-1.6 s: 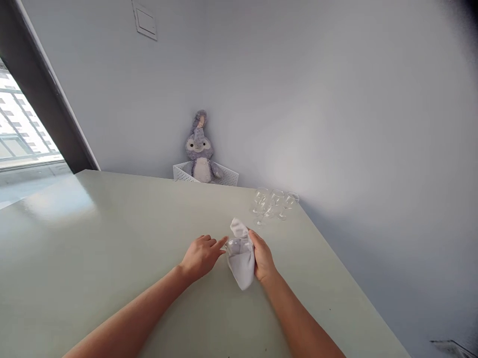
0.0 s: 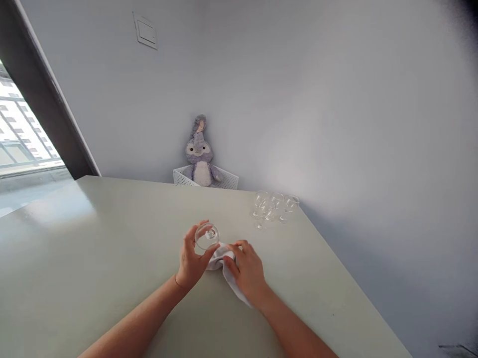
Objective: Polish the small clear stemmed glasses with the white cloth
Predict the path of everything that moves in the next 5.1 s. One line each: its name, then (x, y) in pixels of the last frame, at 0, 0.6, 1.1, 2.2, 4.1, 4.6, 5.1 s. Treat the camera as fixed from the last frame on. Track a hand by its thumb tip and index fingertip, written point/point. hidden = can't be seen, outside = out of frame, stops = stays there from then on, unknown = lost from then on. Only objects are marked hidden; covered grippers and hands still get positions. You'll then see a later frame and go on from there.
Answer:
white cloth: (229, 268) (241, 285) (237, 282) (262, 239) (165, 248) (235, 285) (237, 299)
wide clear stemmed glass: (207, 237) (298, 224) (276, 217) hidden hidden hidden (264, 218)
left hand: (216, 246)/(202, 228) (235, 300)/(240, 252) (225, 279)/(241, 270) (203, 236)/(203, 228) unknown
right hand: (228, 257)/(224, 249) (276, 224)/(278, 224) (274, 220)/(275, 220) (260, 251)/(260, 253) (163, 273)/(161, 248) (239, 296)/(229, 271) (263, 229)/(264, 224)

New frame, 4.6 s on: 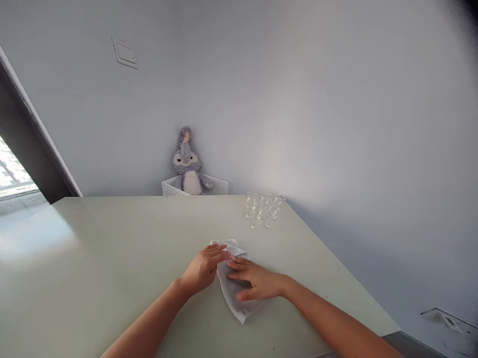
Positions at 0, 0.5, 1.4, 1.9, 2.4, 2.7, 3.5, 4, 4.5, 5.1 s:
white cloth: (236, 283) (240, 297) (233, 286) (239, 281) (241, 277) (242, 281) (235, 304) stops
wide clear stemmed glass: hidden (256, 217) (255, 213) (255, 213) (255, 213) (255, 213) (243, 213) (226, 217) (193, 226) (157, 228)
small clear stemmed glass: hidden hidden hidden hidden hidden hidden (253, 202) (250, 203) (202, 213) (158, 212)
left hand: (214, 261)/(231, 258) (225, 276)/(225, 267) (229, 302)/(226, 309) (214, 270)/(225, 259) (220, 261)/(220, 246) (220, 262)/(220, 247) (221, 285)/(223, 268) (228, 232)/(220, 220) (199, 237)/(199, 237) (158, 243)/(149, 237)
right hand: (241, 293)/(229, 272) (256, 228)/(258, 223) (249, 284)/(245, 288) (251, 313)/(243, 314) (259, 310)/(257, 317) (262, 329)/(258, 335) (244, 232)/(241, 222) (243, 212)/(245, 207) (199, 218)/(198, 216) (226, 237)/(222, 237)

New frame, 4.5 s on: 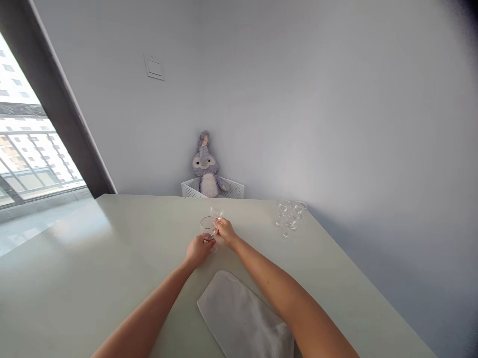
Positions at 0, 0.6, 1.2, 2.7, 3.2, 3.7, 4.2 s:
wide clear stemmed glass: (208, 229) (175, 228) (162, 233) stops
small clear stemmed glass: (217, 218) (173, 219) stops
small clear stemmed glass: (281, 213) (281, 213) (281, 213) (281, 213) (278, 211) (206, 216) (187, 223)
left hand: (213, 240)/(213, 241) (176, 243)/(168, 235) (207, 232)/(198, 219) outside/(286, 324) outside/(287, 323) (277, 357)/(288, 324) outside/(286, 323)
right hand: (214, 221)/(213, 219) (239, 244)/(235, 244) (308, 250)/(305, 250) (238, 237)/(237, 231) (269, 215)/(272, 214) (204, 222)/(204, 219) (198, 230)/(197, 223)

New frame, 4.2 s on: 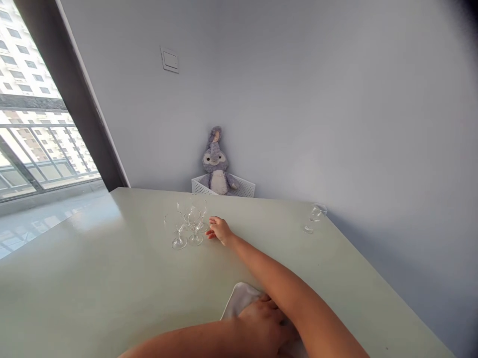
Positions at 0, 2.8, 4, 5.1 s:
white cloth: (243, 304) hidden (290, 240) (255, 261)
small clear stemmed glass: (314, 218) (314, 218) (187, 235) (245, 237)
left hand: outside/(307, 331) (293, 356)/outside (177, 241)/(182, 242) (262, 249)/(257, 233)

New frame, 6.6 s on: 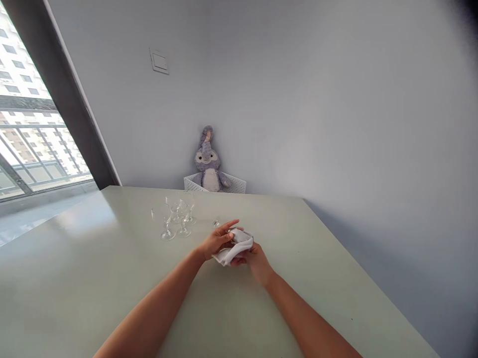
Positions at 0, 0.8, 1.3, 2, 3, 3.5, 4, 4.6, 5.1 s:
white cloth: (235, 247) (244, 242) (245, 247) (246, 240) (242, 242) (220, 279) (225, 281) stops
small clear stemmed glass: (228, 235) (234, 235) (237, 239) (239, 243) (226, 233) (211, 223) (245, 212) (295, 207) (293, 209)
left hand: (233, 234)/(239, 222) (237, 234)/(239, 225) (227, 238)/(227, 237) (232, 245)/(232, 241) (233, 240)/(226, 225) (221, 232)/(207, 216) (237, 245)/(225, 224) (224, 233)/(224, 228) (206, 231)/(210, 230)
right hand: (238, 248)/(233, 247) (244, 239)/(240, 240) (247, 247)/(243, 247) (244, 245)/(242, 227) (246, 247)/(242, 231) (236, 287)/(228, 259) (250, 222)/(248, 223) (287, 213)/(286, 214) (276, 224)/(276, 224)

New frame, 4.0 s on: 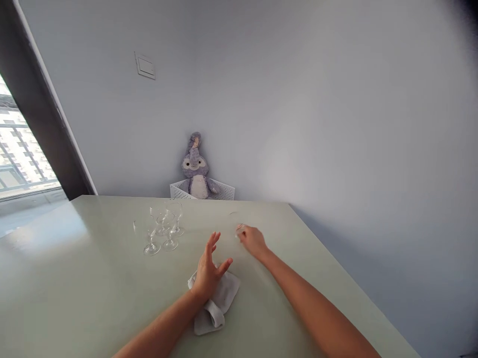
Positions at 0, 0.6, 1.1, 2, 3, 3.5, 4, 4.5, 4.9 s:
white cloth: (217, 301) (217, 301) (217, 301) (228, 265) (228, 268) (229, 271) (229, 271) (235, 263) (239, 262)
small clear stemmed glass: (168, 233) (168, 233) (168, 233) (170, 233) (220, 250) (221, 255) (222, 257) (227, 255) (230, 252)
small clear stemmed glass: (236, 222) (284, 213) stops
left hand: (228, 257)/(216, 234) (215, 244)/(214, 239) (195, 243)/(200, 242) (154, 236)/(167, 233) (228, 254)/(222, 243) (223, 248)/(229, 247) (224, 249)/(231, 251) (223, 249)/(226, 243) (221, 256)/(221, 257)
right hand: (241, 231)/(239, 232) (276, 220)/(276, 220) (267, 232)/(267, 232) (235, 263)/(235, 273) (229, 274)/(224, 258) (228, 276)/(223, 270) (230, 271)/(228, 272) (231, 269)/(230, 269) (246, 249)/(243, 254)

